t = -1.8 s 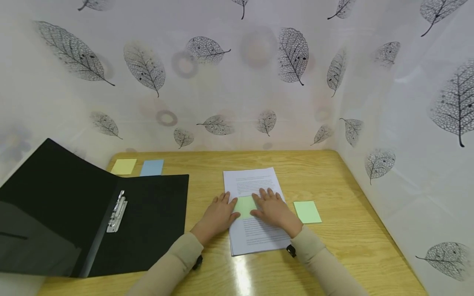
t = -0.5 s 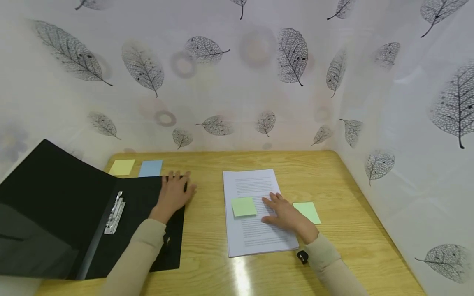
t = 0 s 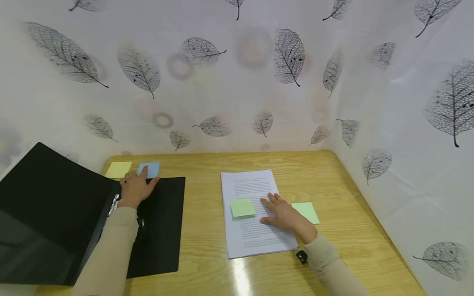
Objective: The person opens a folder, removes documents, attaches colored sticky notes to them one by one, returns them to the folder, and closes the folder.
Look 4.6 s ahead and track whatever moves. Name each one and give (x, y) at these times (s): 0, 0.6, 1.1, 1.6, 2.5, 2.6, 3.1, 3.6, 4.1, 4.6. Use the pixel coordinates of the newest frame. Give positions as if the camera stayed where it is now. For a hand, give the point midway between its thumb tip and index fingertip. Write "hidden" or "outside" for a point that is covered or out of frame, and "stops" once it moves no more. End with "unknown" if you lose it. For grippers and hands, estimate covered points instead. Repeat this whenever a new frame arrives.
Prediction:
blue sticky note pad: (150, 169) (150, 169) (151, 168) (161, 166) (194, 185) (199, 187) (218, 197) (225, 207) (227, 213) (227, 219)
left hand: (151, 172) (152, 173) (150, 171) (158, 168) (191, 189) (197, 192) (216, 202) (222, 209) (224, 216) (220, 211)

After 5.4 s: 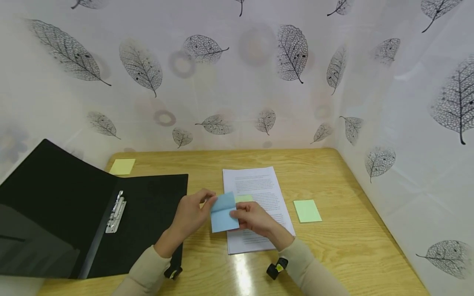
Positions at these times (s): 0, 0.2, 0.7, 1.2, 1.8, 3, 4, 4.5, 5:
blue sticky note pad: (224, 220) (223, 225) (224, 228) (226, 231) (226, 234) (314, 201) (331, 204) stops
single blue sticky note: (223, 201) (220, 203) (219, 203) (221, 204) (216, 194) (213, 195) (214, 195) (224, 194) (233, 194)
left hand: (216, 199) (213, 198) (212, 196) (213, 197) (208, 193) (205, 194) (206, 194) (216, 193) (226, 194)
right hand: (227, 214) (226, 219) (227, 224) (230, 227) (232, 233) (321, 197) (345, 200) (309, 190) (257, 194)

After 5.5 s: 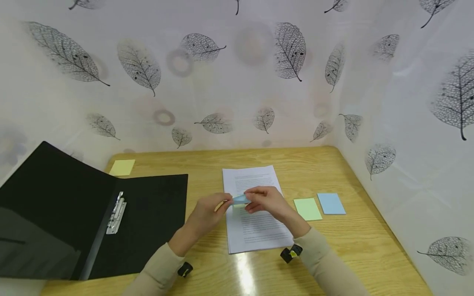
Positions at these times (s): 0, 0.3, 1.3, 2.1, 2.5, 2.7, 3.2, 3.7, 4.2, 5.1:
single blue sticky note: (240, 199) (253, 204) (268, 203) (269, 203) (267, 203) stops
left hand: (233, 204) (246, 209) (260, 210) (258, 212) (258, 210) (259, 211) (259, 211) (258, 213) (258, 215) (259, 219)
right hand: (246, 196) (259, 193) (274, 193) (274, 194) (273, 194) (273, 193) (263, 202) (262, 201) (267, 201) unknown

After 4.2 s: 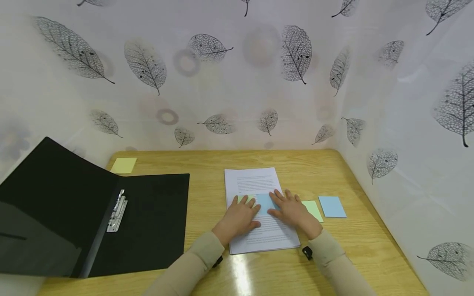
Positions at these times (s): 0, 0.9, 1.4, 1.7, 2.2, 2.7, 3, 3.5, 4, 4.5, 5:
printed white document page: (259, 209) (259, 209) (259, 209) (259, 209) (259, 204) (253, 198) (242, 191) (217, 186) (198, 188) (191, 191) (184, 192)
left hand: (260, 216) (261, 221) (265, 234) (264, 239) (259, 233) (238, 213) (222, 206) (193, 203) (173, 211) (166, 216) (156, 215)

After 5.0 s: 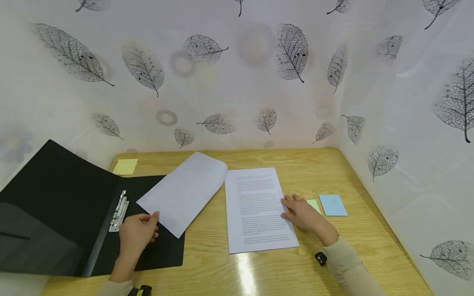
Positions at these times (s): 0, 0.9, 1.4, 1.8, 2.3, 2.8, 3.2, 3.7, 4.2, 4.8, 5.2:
yellow sticky note pad: (125, 166) (125, 166) (130, 164) (136, 164) (139, 163) (143, 157) (156, 166) (190, 181) (216, 192) (230, 202) (232, 209)
left hand: (156, 214) (139, 167) (143, 170) (142, 167) (142, 167) (143, 162) (155, 170) (190, 187) (216, 198) (228, 207) (228, 211)

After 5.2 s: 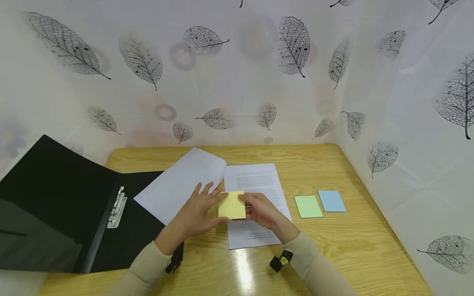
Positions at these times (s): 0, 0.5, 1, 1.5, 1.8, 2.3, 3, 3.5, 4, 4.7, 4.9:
yellow sticky note pad: (232, 206) (229, 206) (229, 210) (226, 212) (225, 214) (243, 210) (300, 179) stops
single yellow sticky note: hidden hidden (226, 197) (223, 192) (221, 191) (210, 178) (217, 184) (219, 187) (223, 187) (234, 194) (237, 197)
left hand: (228, 208) (222, 204) (220, 192) (217, 185) (211, 181) (202, 176) (209, 182) (212, 184) (215, 185) (227, 192) (231, 199)
right hand: (235, 198) (233, 200) (234, 203) (229, 209) (229, 214) (247, 211) (306, 178) (309, 174) (298, 174) (242, 190) (241, 193)

